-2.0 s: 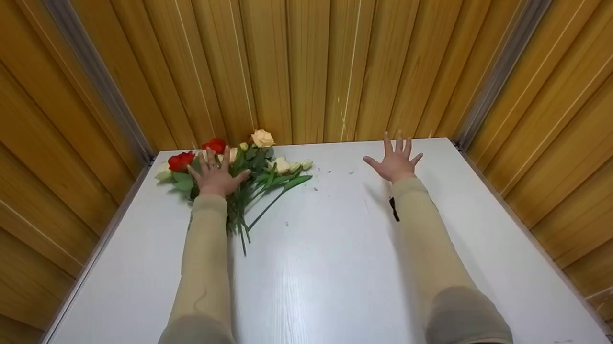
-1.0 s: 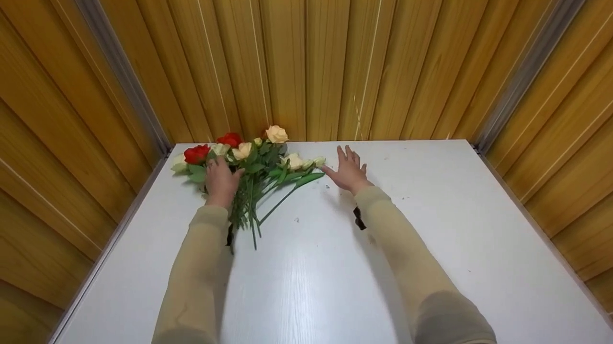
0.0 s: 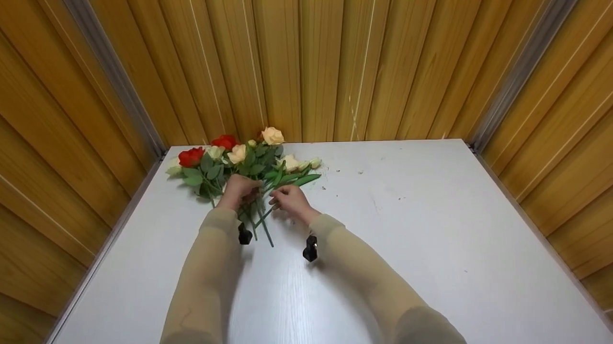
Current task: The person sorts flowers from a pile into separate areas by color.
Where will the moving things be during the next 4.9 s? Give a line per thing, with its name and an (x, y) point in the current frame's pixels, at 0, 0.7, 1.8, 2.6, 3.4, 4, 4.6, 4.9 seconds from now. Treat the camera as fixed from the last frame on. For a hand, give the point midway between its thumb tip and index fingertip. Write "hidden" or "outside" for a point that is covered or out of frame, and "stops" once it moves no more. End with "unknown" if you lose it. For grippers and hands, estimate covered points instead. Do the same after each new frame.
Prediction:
yellow tulip: (254, 167) (274, 155) (371, 149) (458, 169) (458, 172) stops
peach rose with leaves: (240, 170) (240, 170) (240, 170) (240, 170) (249, 178) (261, 171) (292, 162) (307, 166)
left hand: (266, 188) (284, 177) (272, 189) (264, 212) (264, 198) (274, 190) (304, 188) (318, 193)
right hand: (276, 197) (284, 197) (382, 189) (472, 204) (479, 205) (430, 189) (333, 205) (319, 215)

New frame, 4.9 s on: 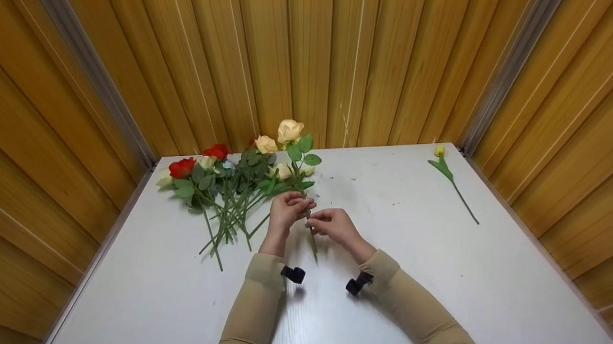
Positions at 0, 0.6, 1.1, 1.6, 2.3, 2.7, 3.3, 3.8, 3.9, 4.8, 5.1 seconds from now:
peach rose with leaves: (301, 175) (315, 166) (366, 157) (408, 174) (409, 181) stops
white tulip: (294, 188) (294, 188) (294, 188) (294, 188) (292, 198) (296, 188) (291, 171) (288, 174) (290, 172) (297, 174) (300, 174)
left hand: (312, 201) (292, 202) (272, 218) (273, 223) (284, 228) (290, 218) (294, 205) (306, 205) (309, 205) (321, 210) (312, 204)
right hand: (314, 223) (329, 213) (379, 196) (420, 205) (426, 211) (426, 208) (412, 197) (349, 208) (335, 214) (323, 224) (330, 217)

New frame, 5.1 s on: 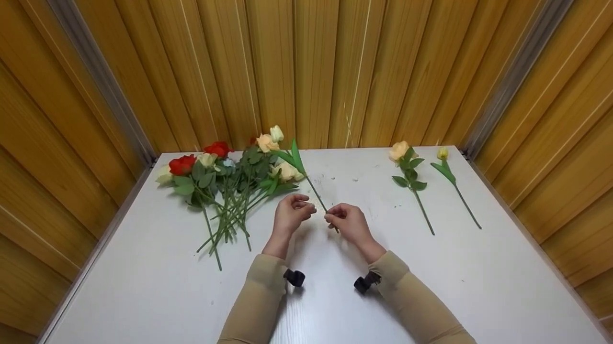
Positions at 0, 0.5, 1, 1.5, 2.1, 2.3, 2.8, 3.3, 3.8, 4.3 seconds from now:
white tulip: (304, 174) (353, 154) (412, 154) (448, 177) (448, 184) stops
white tulip: (266, 190) (266, 190) (266, 190) (266, 192) (270, 196) (270, 196) (267, 185) (271, 167) (285, 165) (293, 171)
left hand: (314, 205) (260, 205) (250, 209) (251, 216) (262, 221) (262, 220) (262, 205) (268, 196) (287, 196) (309, 201)
right hand: (333, 218) (375, 198) (426, 196) (459, 213) (464, 219) (465, 219) (459, 211) (436, 197) (392, 195) (326, 221)

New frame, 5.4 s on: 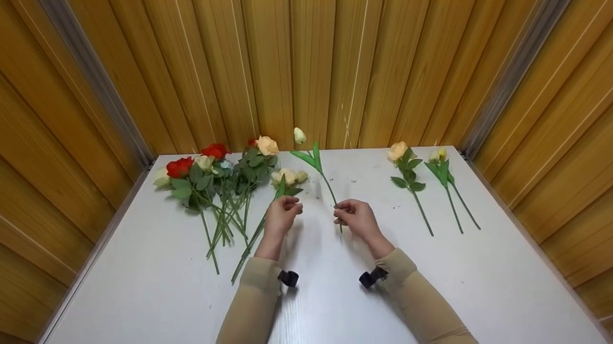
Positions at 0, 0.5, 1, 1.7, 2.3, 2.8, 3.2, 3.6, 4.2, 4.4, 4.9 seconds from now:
white tulip: (320, 171) (376, 153) (438, 159) (456, 183) (457, 186) stops
cream rose with bare stem: (264, 218) (264, 218) (264, 218) (270, 204) (268, 206) (268, 199) (268, 194) (274, 188) (299, 188) (304, 188) (336, 182)
left hand: (305, 205) (271, 212) (270, 222) (272, 225) (270, 225) (273, 214) (277, 209) (286, 200) (313, 203) (318, 205) (293, 206)
right hand: (341, 213) (392, 193) (442, 196) (461, 211) (463, 211) (460, 207) (435, 194) (369, 199) (316, 230) (319, 231) (347, 211)

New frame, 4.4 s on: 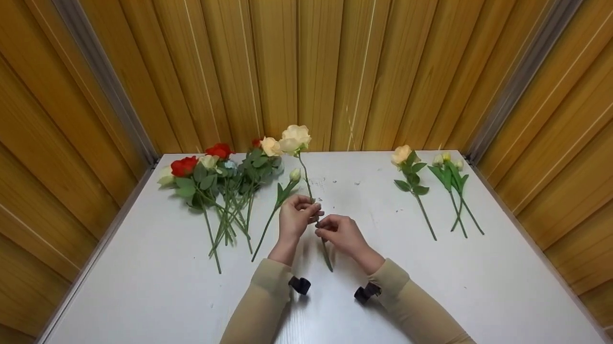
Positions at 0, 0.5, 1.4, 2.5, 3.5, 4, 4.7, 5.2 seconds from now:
cream rose with bare stem: (309, 189) (341, 184) (399, 193) stops
white tulip: (277, 205) (277, 205) (277, 205) (284, 201) (303, 180) (306, 180) (312, 180) (365, 169)
left hand: (322, 207) (296, 207) (273, 230) (281, 224) (308, 208) (320, 210) (316, 207) (262, 200)
right hand: (321, 233) (350, 214) (410, 217) (412, 213) (347, 220) (321, 233) (330, 226) (382, 212)

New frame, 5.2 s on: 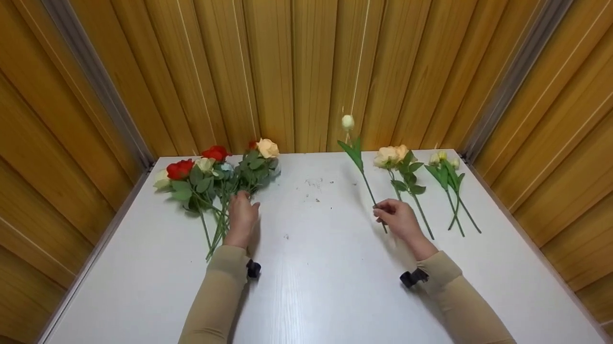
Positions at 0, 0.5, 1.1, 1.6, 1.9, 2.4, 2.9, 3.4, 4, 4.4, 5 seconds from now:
white tulip: (362, 170) (428, 169) (450, 188) (448, 191) stops
peach rose with leaves: (256, 178) (256, 179) (261, 181) (262, 180) (262, 176) (274, 169) (308, 173) (326, 178) (356, 176) (383, 173) (409, 181)
left hand: (259, 202) (260, 205) (266, 198) (266, 197) (269, 195) (285, 193) (317, 197) (338, 205) (303, 200) (252, 193) (220, 202)
right hand: (379, 212) (440, 208) (466, 220) (466, 223) (454, 211) (408, 207) (357, 218) (339, 229) (370, 222) (399, 216) (419, 218)

